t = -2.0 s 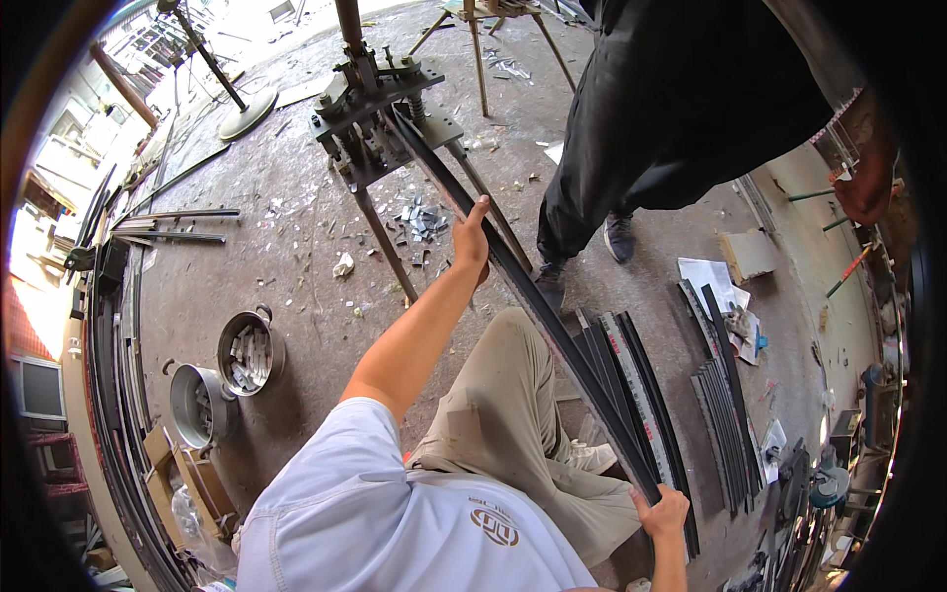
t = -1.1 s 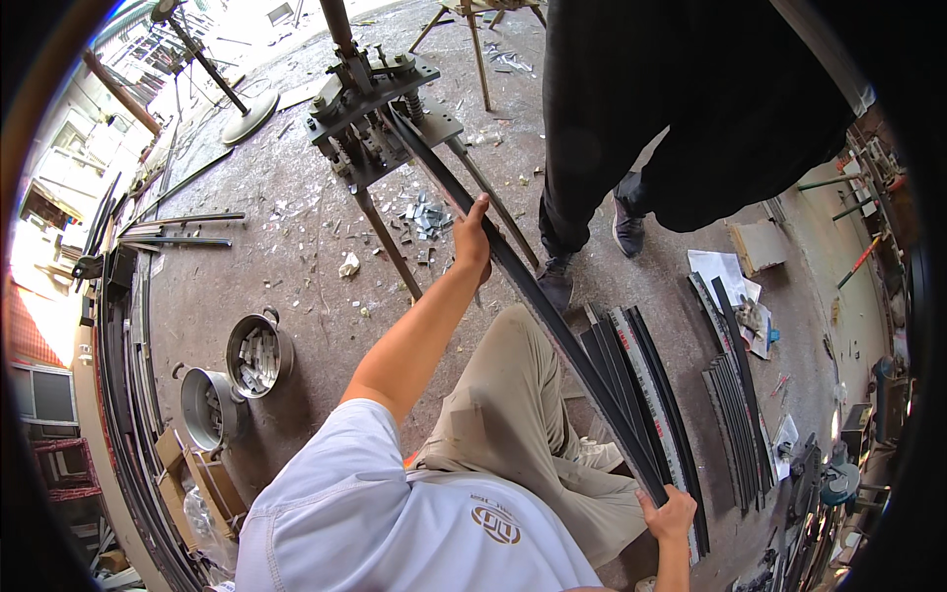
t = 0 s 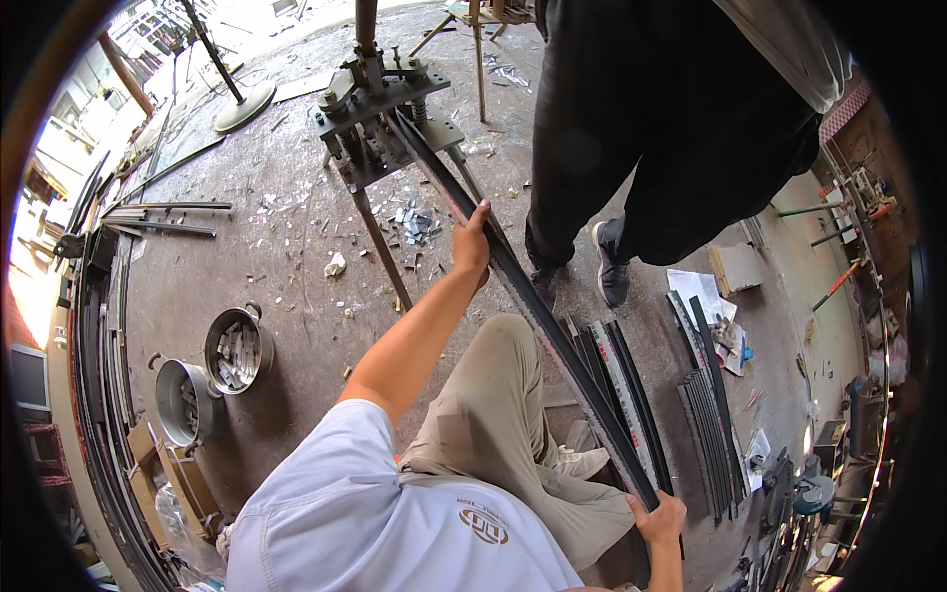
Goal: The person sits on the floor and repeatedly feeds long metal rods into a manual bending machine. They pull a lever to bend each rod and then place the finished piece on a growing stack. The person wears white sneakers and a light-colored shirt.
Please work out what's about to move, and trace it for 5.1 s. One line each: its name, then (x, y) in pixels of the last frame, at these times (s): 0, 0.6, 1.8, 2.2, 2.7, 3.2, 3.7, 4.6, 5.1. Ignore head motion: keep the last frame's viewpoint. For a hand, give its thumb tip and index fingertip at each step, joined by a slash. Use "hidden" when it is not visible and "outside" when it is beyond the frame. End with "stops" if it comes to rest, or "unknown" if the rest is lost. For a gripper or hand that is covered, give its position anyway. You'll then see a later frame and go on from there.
long black metal rod: (524, 296) (533, 289) (536, 295) (539, 296) (540, 317) (542, 312) (529, 311) (472, 365) (463, 364)
left hand: (485, 203)/(487, 212) (492, 201)/(491, 212) (491, 198)/(484, 210) (505, 217)/(500, 224) (515, 244)/(506, 253) (520, 248)/(514, 251) (512, 250)/(512, 259) (438, 277)/(442, 299) (426, 282)/(431, 305)
right hand: (629, 502)/(654, 504) (632, 501)/(663, 495) (640, 497)/(659, 494) (644, 507)/(661, 504) (633, 531)/(652, 532) (641, 529)/(662, 530) (636, 540)/(658, 539) (582, 572)/(602, 575) (581, 576)/(600, 579)

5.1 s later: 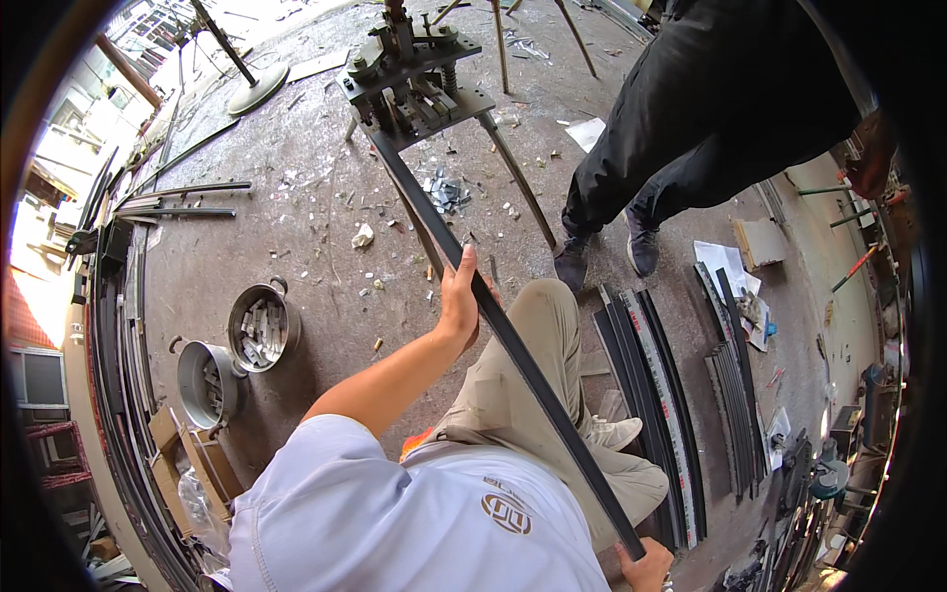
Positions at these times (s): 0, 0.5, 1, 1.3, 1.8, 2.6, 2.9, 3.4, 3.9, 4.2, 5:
long black metal rod: (503, 329) (495, 310) (495, 308) (496, 308) (499, 309) (500, 312) (502, 311) (505, 311) (497, 312) (490, 325) (645, 420)
left hand: (467, 244)/(470, 269) (453, 220)/(462, 245) (453, 217)/(461, 243) (453, 216)/(461, 245) (455, 217)/(462, 244) (452, 218)/(459, 244) (453, 216)/(461, 241) (454, 214)/(462, 241) (446, 202)/(452, 231) (452, 220)/(462, 245) (550, 408)/(559, 374)
right hand: (615, 548)/(634, 551) (613, 536)/(632, 540) (614, 532)/(634, 537) (614, 531)/(634, 536) (613, 531)/(634, 536) (613, 529)/(634, 534) (614, 529)/(635, 533) (621, 532)/(637, 529) (625, 546)/(644, 544) (607, 538)/(628, 538) (680, 507)/(698, 487)

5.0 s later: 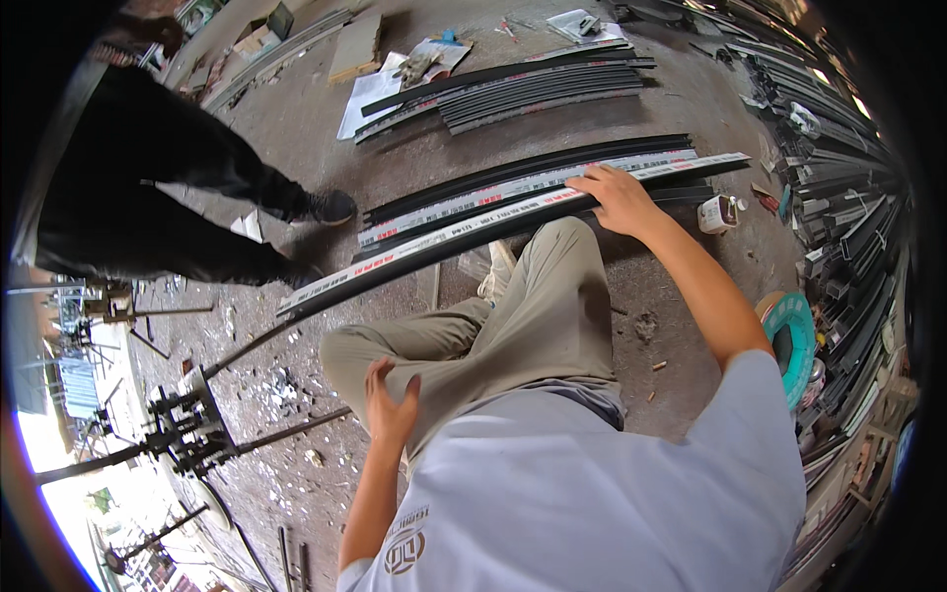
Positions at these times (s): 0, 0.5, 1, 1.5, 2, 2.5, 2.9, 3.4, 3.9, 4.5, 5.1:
long black metal rod: (503, 222) (535, 206) (521, 205) stops
small red and orange stool: (433, 496) (433, 496) (433, 496) (433, 496) (433, 496) (433, 496) (433, 496) (433, 496) (433, 496) (433, 496) (523, 429)
left hand: (417, 382)/(390, 365) (390, 401)/(361, 383) (373, 360)/(354, 342) (348, 398)/(357, 399) (357, 361)/(343, 364) (339, 374)/(320, 357) (403, 384)/(401, 371) (403, 398)/(396, 389) (378, 405)/(370, 398) (356, 401)/(347, 397) (429, 456)/(421, 447)
right hand: (597, 208)/(570, 184) (526, 224)/(528, 217) (538, 264)/(536, 243) (553, 262)/(549, 240) (519, 328)/(516, 310) (566, 279)/(572, 245) (547, 361)/(578, 291) (566, 333)/(619, 238) (595, 286)/(571, 254) (575, 195)/(550, 183) (592, 175)/(570, 184)

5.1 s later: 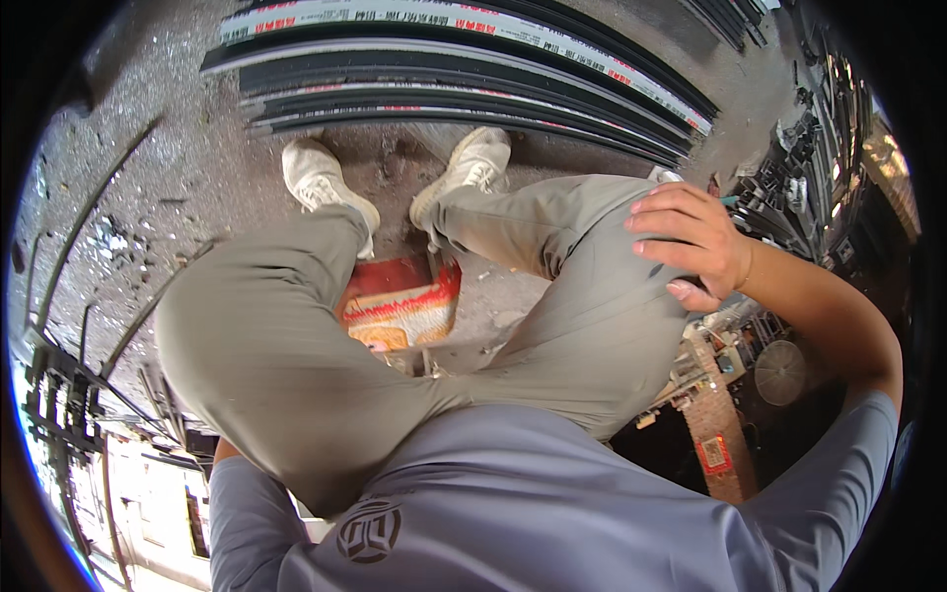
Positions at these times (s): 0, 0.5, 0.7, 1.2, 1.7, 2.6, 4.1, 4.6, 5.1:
small red and orange stool: (400, 302) (449, 359) (393, 465) (481, 463) (541, 427) (633, 313) (628, 271) (633, 277) (614, 298)
left hand: (309, 346)/(294, 325) (424, 388)/(412, 369) (443, 424)/(432, 405) (522, 453)/(516, 438) (581, 431)/(575, 416) (633, 325)/(623, 310) (606, 279)/(587, 276) (571, 319)/(572, 304) (588, 407)/(585, 397)
right hand: (676, 281)/(649, 247) (634, 383)/(593, 361) (581, 401)/(546, 377) (597, 418)/(591, 395) (628, 399)/(617, 383) (612, 397)/(608, 389) (612, 395)/(608, 379) (611, 393)/(605, 382) (617, 388)/(611, 379)

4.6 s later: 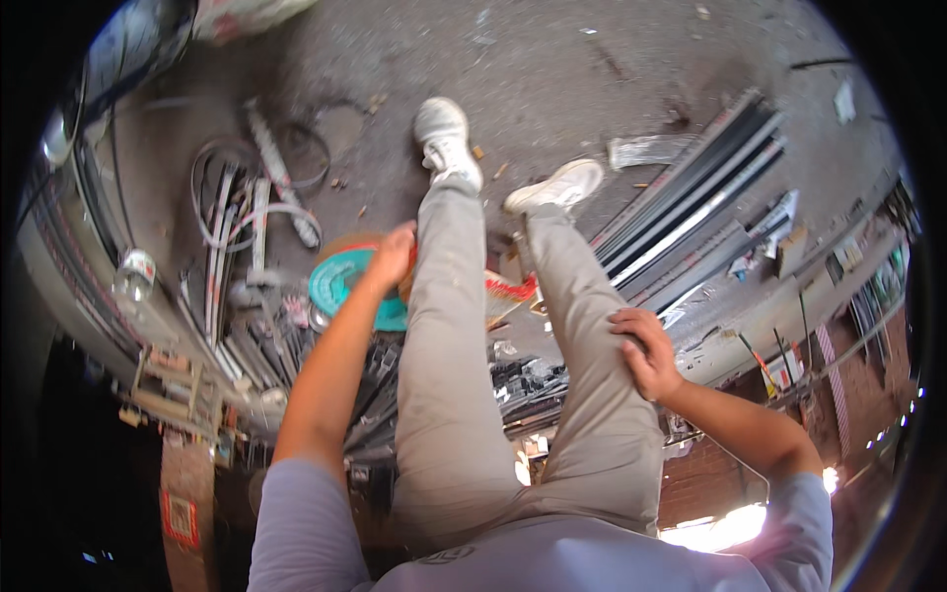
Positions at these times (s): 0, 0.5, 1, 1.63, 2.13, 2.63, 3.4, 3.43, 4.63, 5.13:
left hand: (414, 233)/(415, 226) (449, 342)/(454, 323) (447, 328)/(452, 315) (438, 305)/(444, 288) (387, 282)/(395, 250) (347, 230)/(351, 168) (288, 253)/(283, 230) (286, 251)/(280, 229) (530, 241)/(554, 217) (531, 248)/(555, 230)
right hand: (627, 345)/(620, 331) (606, 348)/(605, 336) (606, 363)/(605, 350) (614, 369)/(612, 358) (660, 375)/(647, 348) (692, 335)/(685, 308) (648, 311)/(683, 301) (642, 305)/(678, 298) (548, 308)/(557, 306) (536, 307)/(543, 312)

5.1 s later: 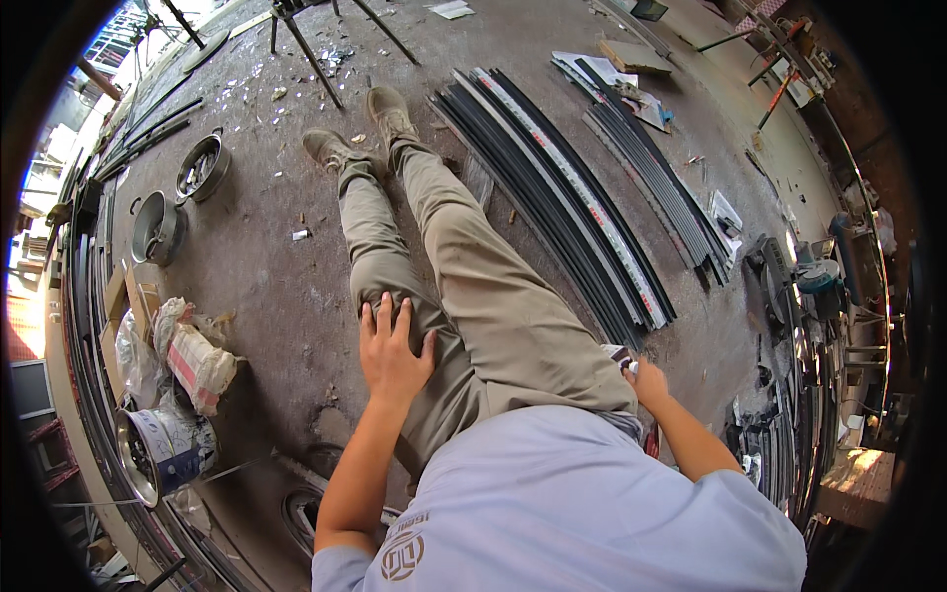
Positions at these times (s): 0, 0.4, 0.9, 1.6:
left hand: (429, 333)/(406, 302) (441, 331)/(418, 301) (453, 326)/(425, 292) (443, 325)/(417, 293)
right hand: (626, 373)/(639, 367) (623, 361)/(641, 360) (632, 347)/(640, 343) (634, 344)/(639, 333)

